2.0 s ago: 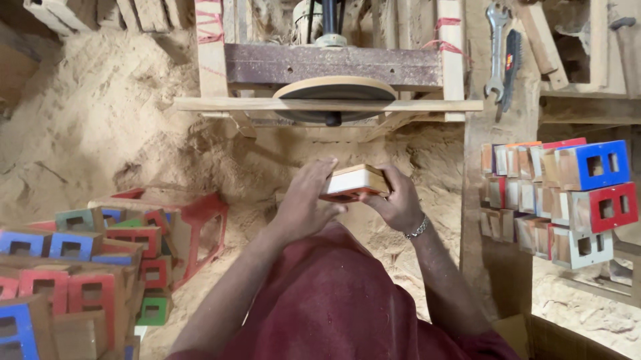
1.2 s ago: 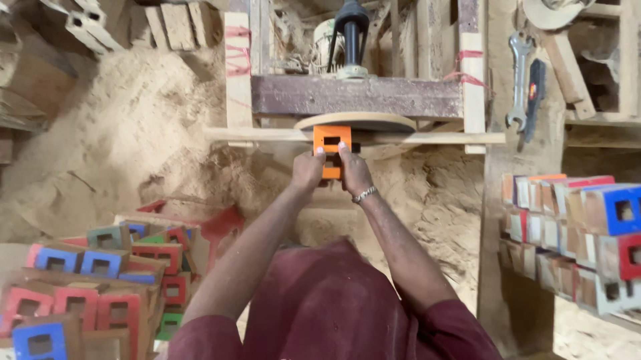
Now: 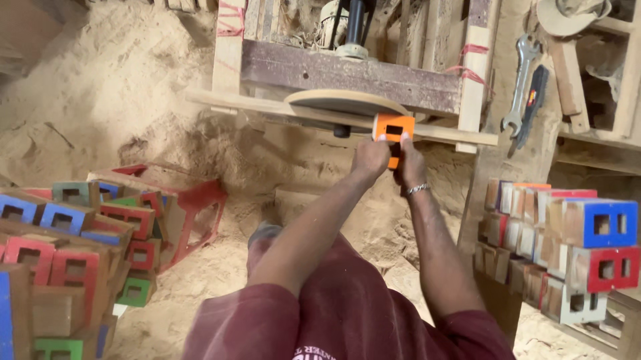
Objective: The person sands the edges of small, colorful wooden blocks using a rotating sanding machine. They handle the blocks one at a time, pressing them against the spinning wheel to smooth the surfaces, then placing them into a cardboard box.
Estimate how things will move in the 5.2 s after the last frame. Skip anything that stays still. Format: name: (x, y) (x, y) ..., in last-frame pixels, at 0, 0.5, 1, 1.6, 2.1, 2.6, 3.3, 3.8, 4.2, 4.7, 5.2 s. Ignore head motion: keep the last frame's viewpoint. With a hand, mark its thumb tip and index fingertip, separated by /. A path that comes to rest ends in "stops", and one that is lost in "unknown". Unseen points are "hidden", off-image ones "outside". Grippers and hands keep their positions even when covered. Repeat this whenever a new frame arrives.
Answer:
orange-faced wooden block: (393, 136) (358, 173) (360, 160) (351, 130) (367, 136) (396, 116) (510, 261) (570, 292) (565, 313) stops
left hand: (383, 135)/(378, 147) (351, 189)/(351, 182) (344, 163)/(351, 166) (349, 127)/(350, 129) (364, 134)/(368, 138) (396, 117)/(398, 118) (463, 246)/(467, 225) (327, 199)/(324, 201) (301, 203)/(296, 206) (292, 218)/(285, 219) (310, 223)/(304, 224)
right hand: (406, 134)/(390, 148) (361, 194)/(379, 171) (376, 171)/(366, 168) (371, 131)/(363, 136) (389, 137)/(382, 145) (414, 124)/(407, 129) (532, 301)/(538, 274) (543, 294)/(574, 299) (525, 347)/(524, 355) outside outside

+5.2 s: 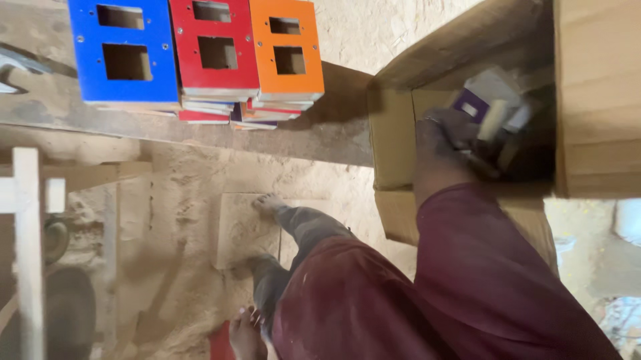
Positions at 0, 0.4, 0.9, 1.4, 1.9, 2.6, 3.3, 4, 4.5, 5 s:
purple-faced wooden block: (473, 110) (392, 109) outside outside outside outside outside outside outside outside
left hand: (241, 306)/(245, 304) (236, 313)/(243, 309) outside outside outside outside outside outside outside outside
right hand: (454, 107)/(465, 121) (372, 116)/(382, 118) outside outside outside outside outside outside outside outside

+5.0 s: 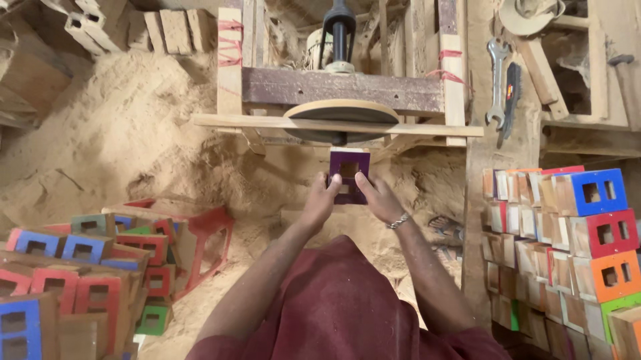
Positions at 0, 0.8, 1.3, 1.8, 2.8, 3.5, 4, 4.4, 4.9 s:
purple-faced wooden block: (350, 175) (338, 146) (369, 143) (384, 142) (323, 136) (354, 145) (379, 138) (370, 179) (355, 190)
left hand: (339, 175)/(340, 175) (327, 145)/(330, 157) (359, 141)/(358, 152) (378, 151)/(379, 148) (324, 141)/(330, 146) (357, 148)/(360, 155) (379, 145)/(379, 147) (359, 195)/(363, 184) (344, 205)/(323, 165)
right hand: (356, 171)/(354, 169) (351, 140)/(339, 161) (383, 138)/(370, 155) (394, 138)/(383, 152) (345, 128)/(337, 149) (379, 138)/(366, 152) (402, 136)/(386, 148) (385, 197)/(381, 183) (363, 201)/(374, 185)

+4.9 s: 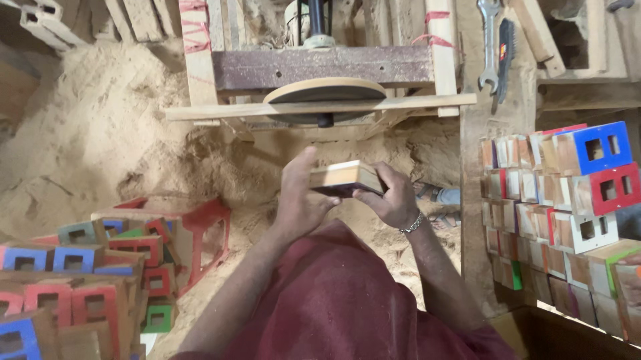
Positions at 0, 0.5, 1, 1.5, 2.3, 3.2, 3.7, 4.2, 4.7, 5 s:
purple-faced wooden block: (346, 180) (334, 155) (312, 134) (324, 141) (382, 124) (337, 142) (337, 111) (337, 122) (391, 95) (458, 188)
left hand: (335, 196)/(310, 156) (326, 154)/(334, 157) (300, 128)/(310, 137) (314, 133)/(321, 142) (374, 123)/(376, 136) (321, 151)/(328, 151) (325, 113)/(333, 115) (330, 119)/(339, 125) (394, 94)/(407, 99) (410, 167)/(417, 188)
right hand: (354, 192)/(366, 173) (349, 148)/(332, 164) (325, 123)/(314, 144) (337, 131)/(328, 150) (398, 119)/(386, 139) (363, 154)/(373, 139) (354, 109)/(345, 119) (357, 116)/(351, 126) (441, 111)/(423, 108) (496, 216)/(488, 205)

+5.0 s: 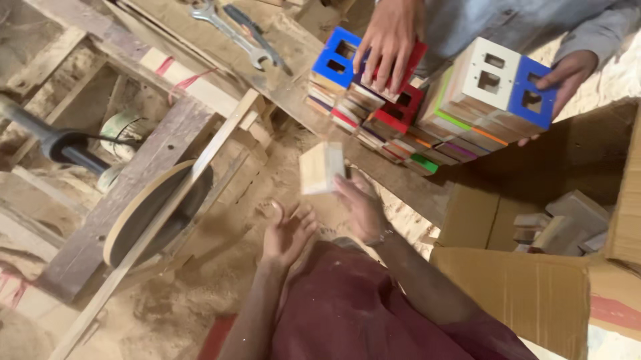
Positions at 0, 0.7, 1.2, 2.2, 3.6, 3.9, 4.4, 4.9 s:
purple-faced wooden block: (322, 168) (356, 140) (350, 117) (403, 95) (515, 108) stops
left hand: (273, 205)/(301, 203) (249, 274)/(253, 280) (255, 278)/(255, 285) (258, 278)/(259, 283) (289, 269)/(289, 275) (298, 266)/(298, 269) (296, 271)/(298, 275) (320, 252)/(317, 240)
right hand: (340, 178)/(335, 169) (353, 170)/(360, 158) (347, 150)/(356, 139) (403, 119)/(412, 115) (530, 199)/(560, 210) (508, 198)/(534, 203) (512, 182)/(528, 189) (395, 216)/(393, 199)

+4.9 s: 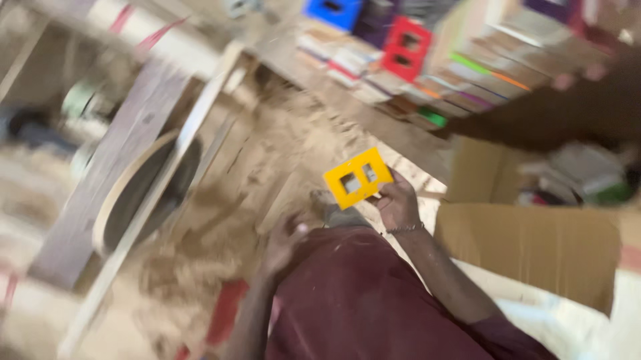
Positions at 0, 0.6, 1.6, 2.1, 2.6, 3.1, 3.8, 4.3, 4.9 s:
yellow-faced wooden block: (358, 177) (191, 247) (209, 216) (232, 184) (184, 258) (199, 244) (226, 177) (246, 277) (196, 265)
left hand: (303, 231)/(300, 217) (185, 271)/(193, 259) (199, 232)/(214, 229) (229, 205)/(232, 196) (185, 275)/(197, 266) (194, 261)/(209, 258) (224, 190)/(240, 183) (242, 282)/(241, 264) (189, 270)/(207, 262)
right hand: (384, 187)/(381, 167) (197, 232)/(199, 229) (211, 195)/(218, 206) (230, 176)/(227, 172) (186, 244)/(199, 253) (199, 226)/(211, 238) (222, 167)/(240, 180) (232, 278)/(234, 261) (184, 259)/(208, 271)

